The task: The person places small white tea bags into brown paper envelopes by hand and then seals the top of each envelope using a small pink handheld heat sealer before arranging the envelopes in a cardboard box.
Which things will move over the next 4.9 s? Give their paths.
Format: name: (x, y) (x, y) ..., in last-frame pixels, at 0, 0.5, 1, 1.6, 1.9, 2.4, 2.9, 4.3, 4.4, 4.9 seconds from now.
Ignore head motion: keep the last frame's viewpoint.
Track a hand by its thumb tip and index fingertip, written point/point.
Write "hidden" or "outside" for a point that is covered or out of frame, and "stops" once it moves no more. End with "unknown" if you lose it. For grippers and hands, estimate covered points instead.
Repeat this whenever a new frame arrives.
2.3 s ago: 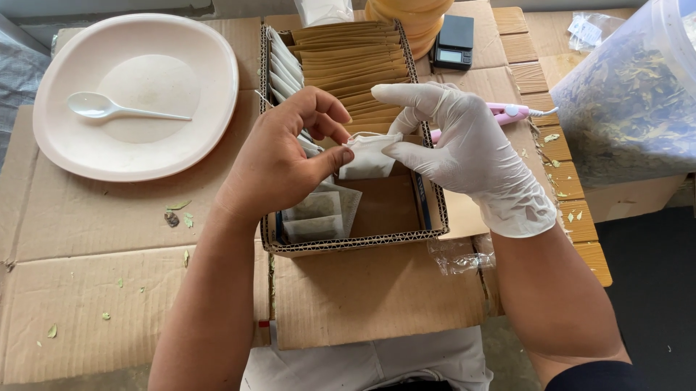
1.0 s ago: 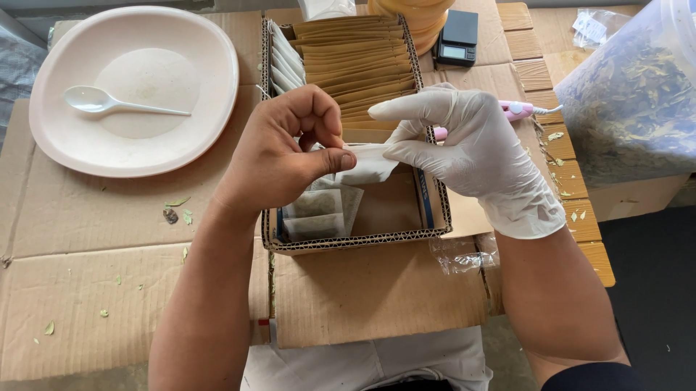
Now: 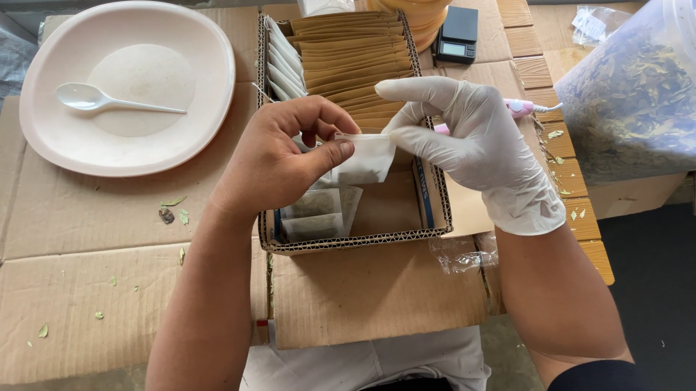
white tea bag with string: (364, 160) (365, 162) (377, 178) (370, 166) (365, 163) (368, 169) (374, 159) (368, 172) stops
left hand: (353, 145)/(352, 139) (357, 151)/(351, 142) (367, 156)/(365, 155) (356, 149)/(352, 152) (352, 150)/(351, 124) (355, 173)/(353, 146) (346, 165)/(347, 130) (358, 154)/(350, 161) (355, 152)/(350, 160) (351, 153)/(347, 130)
right hand: (398, 131)/(383, 89) (384, 141)/(365, 107) (376, 154)/(364, 95) (385, 153)/(363, 95) (386, 153)/(365, 93) (392, 148)/(372, 87) (400, 144)/(383, 75) (386, 154)/(364, 95) (386, 149)/(364, 95) (385, 145)/(366, 94)

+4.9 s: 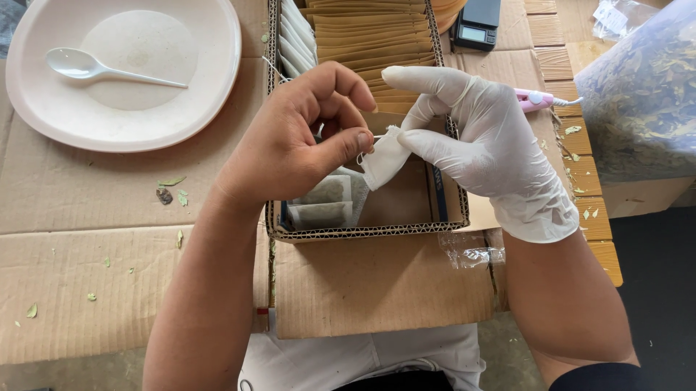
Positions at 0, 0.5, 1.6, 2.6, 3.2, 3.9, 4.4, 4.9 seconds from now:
white tea bag with string: (385, 159) (387, 157) (377, 161) (378, 157) (379, 164) (382, 167) (405, 140) (390, 140)
left hand: (370, 139)/(367, 114) (364, 152)/(367, 139) (376, 141)/(372, 147) (377, 139)/(373, 147) (376, 137)/(366, 150) (381, 140)/(369, 153) (377, 152)/(366, 145) (362, 135)/(351, 126)
right hand: (405, 133)/(389, 76) (411, 127)/(395, 70) (400, 136)/(382, 83) (403, 139)/(385, 75) (388, 143)/(371, 99) (387, 151)/(363, 113) (410, 115)/(408, 69) (415, 111)/(413, 91)

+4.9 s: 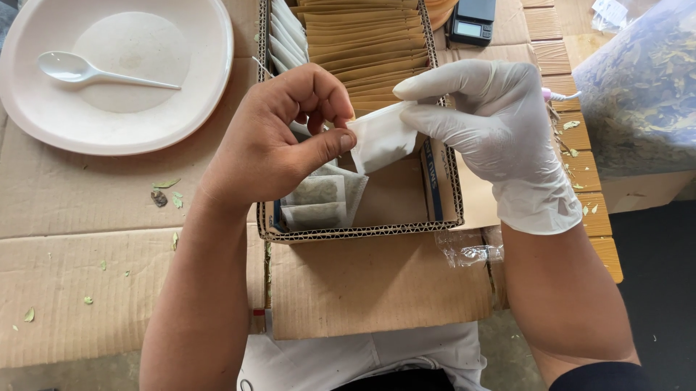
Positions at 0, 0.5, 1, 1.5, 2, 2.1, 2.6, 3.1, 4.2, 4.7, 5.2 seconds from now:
white tea bag with string: (382, 138) (377, 145) (375, 147) (370, 148) (370, 150) (369, 150) (376, 148) (376, 152) (379, 152) (396, 137) (384, 136)
left hand: (354, 134)/(341, 125) (355, 136)/(343, 111) (356, 136)/(341, 124) (369, 146)/(333, 117) (377, 160)/(340, 121) (379, 162)/(339, 123) (366, 142)/(341, 124) (366, 144)/(353, 118) (358, 140)/(355, 124) (341, 163)/(338, 149) (336, 172)/(330, 184)
right hand: (407, 109)/(405, 88) (403, 117)/(404, 106) (400, 121)/(400, 111) (394, 136)/(394, 100) (391, 139)/(391, 118) (391, 139)/(391, 118) (389, 151)/(382, 107) (400, 132)/(393, 93) (403, 132)/(391, 90) (423, 118)/(401, 82) (408, 120)/(387, 93)

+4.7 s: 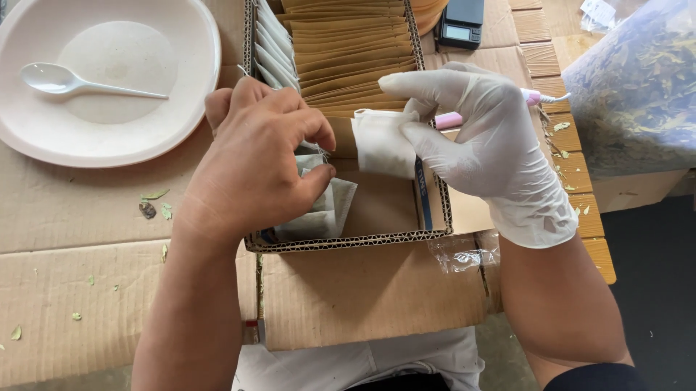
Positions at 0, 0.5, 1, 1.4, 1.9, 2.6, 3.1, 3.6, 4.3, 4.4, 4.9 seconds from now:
white tea bag with string: (385, 143) (372, 143) (356, 155) (329, 171) (305, 180) (305, 169) (313, 174) (317, 176) (318, 168) (319, 166) (321, 171)
left hand: (331, 170)/(327, 156) (326, 179)/(320, 191) (304, 193)/(299, 195) (293, 217)/(293, 206) (287, 215)/(282, 201) (260, 177)/(266, 185) (284, 170)/(285, 182) (290, 176)/(288, 185) (296, 181)/(293, 176) (299, 176)/(299, 170) (298, 181)/(294, 181)
right hand: (411, 124)/(388, 88) (396, 127)/(374, 100) (380, 139)/(363, 109) (350, 157)/(318, 109) (338, 167)/(293, 127) (346, 183)/(307, 116) (352, 195)/(336, 162) (352, 199)/(324, 167) (367, 191)/(325, 162) (363, 193)/(332, 159) (364, 200)/(321, 167)

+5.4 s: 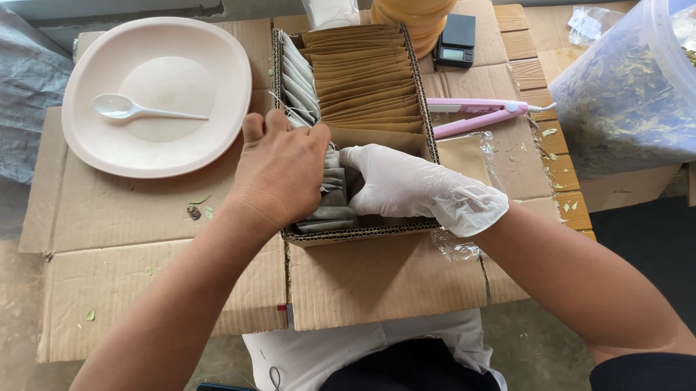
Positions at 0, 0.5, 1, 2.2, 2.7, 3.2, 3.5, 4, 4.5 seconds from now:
left hand: (302, 168)/(312, 158) (311, 187)/(318, 165) (332, 219)/(320, 162) (353, 170)/(320, 114) (339, 161)/(310, 106) (337, 156)/(302, 110) (289, 142)/(305, 148) (278, 137)/(292, 139) (297, 140)/(303, 153)
right hand: (355, 209)/(331, 180) (354, 197)/(325, 166) (362, 180)/(334, 177) (382, 126)/(359, 114) (381, 135)/(360, 128) (378, 136)/(363, 127) (377, 137)/(361, 127) (368, 139)/(352, 128) (370, 144)/(350, 133)

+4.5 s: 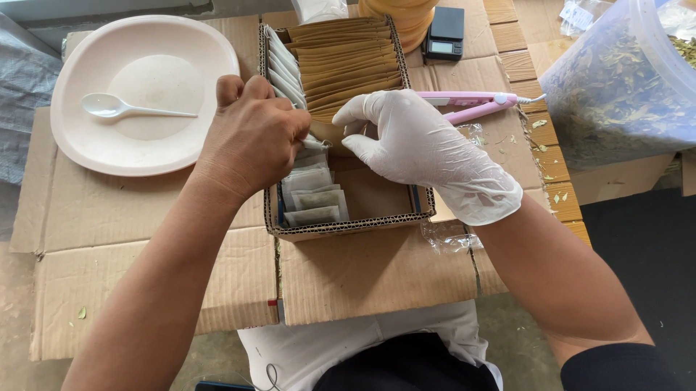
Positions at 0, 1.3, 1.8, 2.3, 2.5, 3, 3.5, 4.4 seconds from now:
white tea bag with string: (311, 142) (305, 143) (305, 111) (364, 136) (367, 149) (377, 163) (368, 160) (361, 171)
left hand: (284, 134)/(291, 148) (290, 130)/(299, 134) (307, 92)/(307, 94) (352, 142)/(356, 109) (357, 147)/(358, 127) (366, 156)/(362, 139) (353, 153)/(351, 140) (318, 154)/(335, 165)
right hand: (356, 136)/(336, 126) (346, 136)/(330, 128) (340, 121)/(328, 86) (387, 128)/(378, 77) (398, 136)/(379, 88) (400, 129)/(369, 98) (399, 130)/(366, 101) (402, 161)/(356, 89)

